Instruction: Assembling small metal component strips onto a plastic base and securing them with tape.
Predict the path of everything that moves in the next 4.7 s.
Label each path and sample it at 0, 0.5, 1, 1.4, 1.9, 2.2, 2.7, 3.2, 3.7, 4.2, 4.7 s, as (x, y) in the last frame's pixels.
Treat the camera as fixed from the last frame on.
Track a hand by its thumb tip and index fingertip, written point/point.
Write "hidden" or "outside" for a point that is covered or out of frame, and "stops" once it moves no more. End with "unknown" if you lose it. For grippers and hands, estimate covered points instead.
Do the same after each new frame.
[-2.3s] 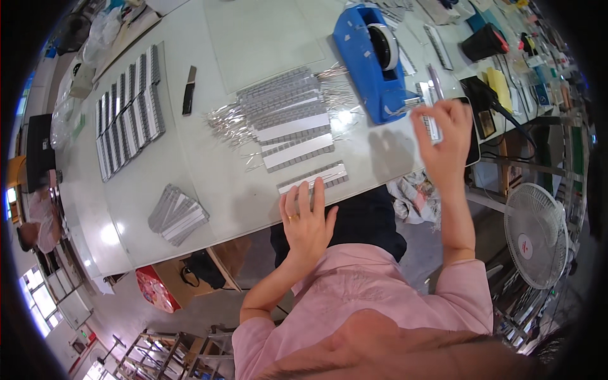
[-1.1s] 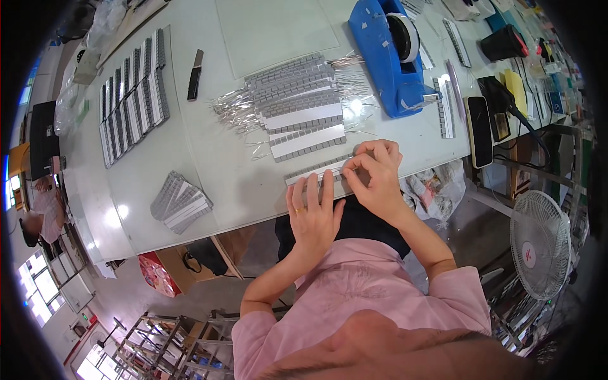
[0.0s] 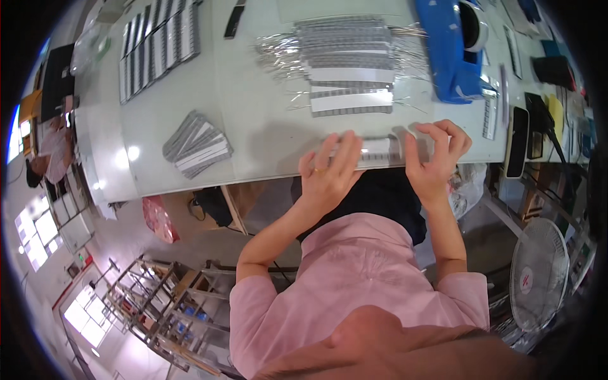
grey and white strip with wire leads: (364, 150) (218, 157) (210, 163) stops
grey and white strip with wire leads: (352, 101) (352, 101) (352, 116) (350, 134) (354, 145) stops
left hand: (356, 176)/(356, 151) (209, 170)/(204, 154) (245, 173)/(238, 155) (330, 176)/(335, 162) (352, 177)/(353, 154) (353, 175)/(353, 152) (353, 177)/(353, 153) (346, 180)/(349, 160) (373, 179)/(376, 150) (374, 180)/(376, 149) (373, 178)/(370, 146)
right hand: (407, 143)/(417, 132) (392, 140)/(394, 130) (372, 126)/(364, 111) (373, 137)/(364, 125) (373, 153)/(364, 137) (381, 147)/(375, 128) (393, 160)/(390, 153) (395, 176)/(394, 168) (403, 156)/(402, 146) (396, 155)/(395, 144) (391, 157)/(389, 146)

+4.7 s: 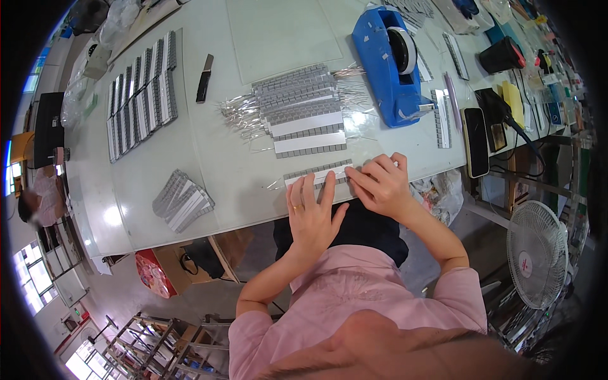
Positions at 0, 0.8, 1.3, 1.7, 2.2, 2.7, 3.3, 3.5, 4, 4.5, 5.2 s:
grey and white strip with wire leads: (319, 176) (318, 176) (316, 177) (319, 176) (319, 176) (319, 176) (319, 176) (319, 176) (319, 176) (316, 180) (192, 207)
grey and white strip with wire leads: (311, 142) (311, 142) (311, 142) (311, 142) (311, 142) (311, 142) (311, 142) (311, 142) (311, 142) (311, 142) (314, 159)
left hand: (342, 204)/(333, 175) (340, 208)/(328, 182) (338, 206)/(330, 179) (339, 206)/(330, 178) (338, 205)/(329, 178) (336, 206)/(328, 179) (341, 205)/(329, 177) (341, 203)/(329, 176) (340, 204)/(330, 177) (333, 204)/(327, 180) (188, 219)/(182, 205)
right hand: (355, 181)/(351, 170) (295, 178)/(302, 175) (336, 173)/(343, 170) (351, 167)/(357, 164) (429, 104)/(432, 99) (383, 158)/(389, 149) (338, 170)/(349, 142) (346, 171)/(354, 155) (341, 180)/(344, 175) (344, 159)/(352, 130) (328, 179)/(323, 164)

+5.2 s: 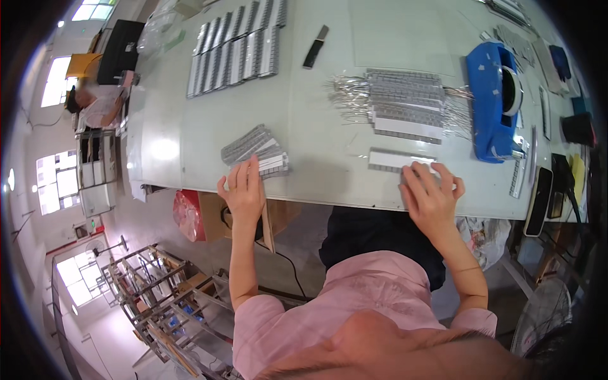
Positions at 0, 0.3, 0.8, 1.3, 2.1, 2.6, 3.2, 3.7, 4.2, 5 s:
grey and white strip with wire leads: (403, 161) (393, 177) stops
left hand: (251, 176)/(252, 161) (353, 209)/(360, 194) (402, 215)/(410, 189) (406, 217)/(410, 186) (406, 214)/(408, 183) (400, 212)/(397, 184) stops
right hand: (406, 185)/(407, 169) (403, 203)/(404, 190) (436, 195)/(437, 184) (425, 193)/(426, 180) (426, 196)/(427, 181) (384, 179)/(392, 168) (400, 176)/(408, 176) (405, 177)/(413, 175) (520, 154)/(524, 150) (454, 185)/(458, 183)

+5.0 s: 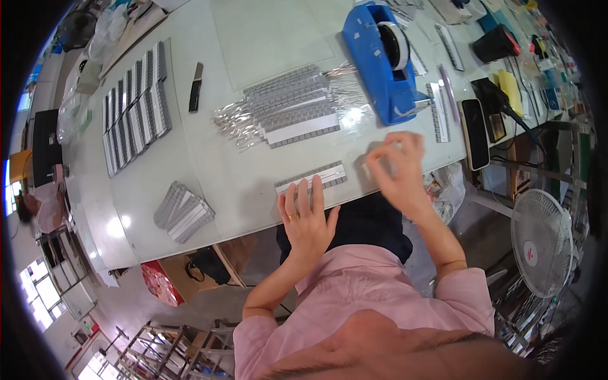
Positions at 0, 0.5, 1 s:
right hand: (374, 160)/(377, 157) (332, 179)/(334, 175) (337, 163)/(334, 134)

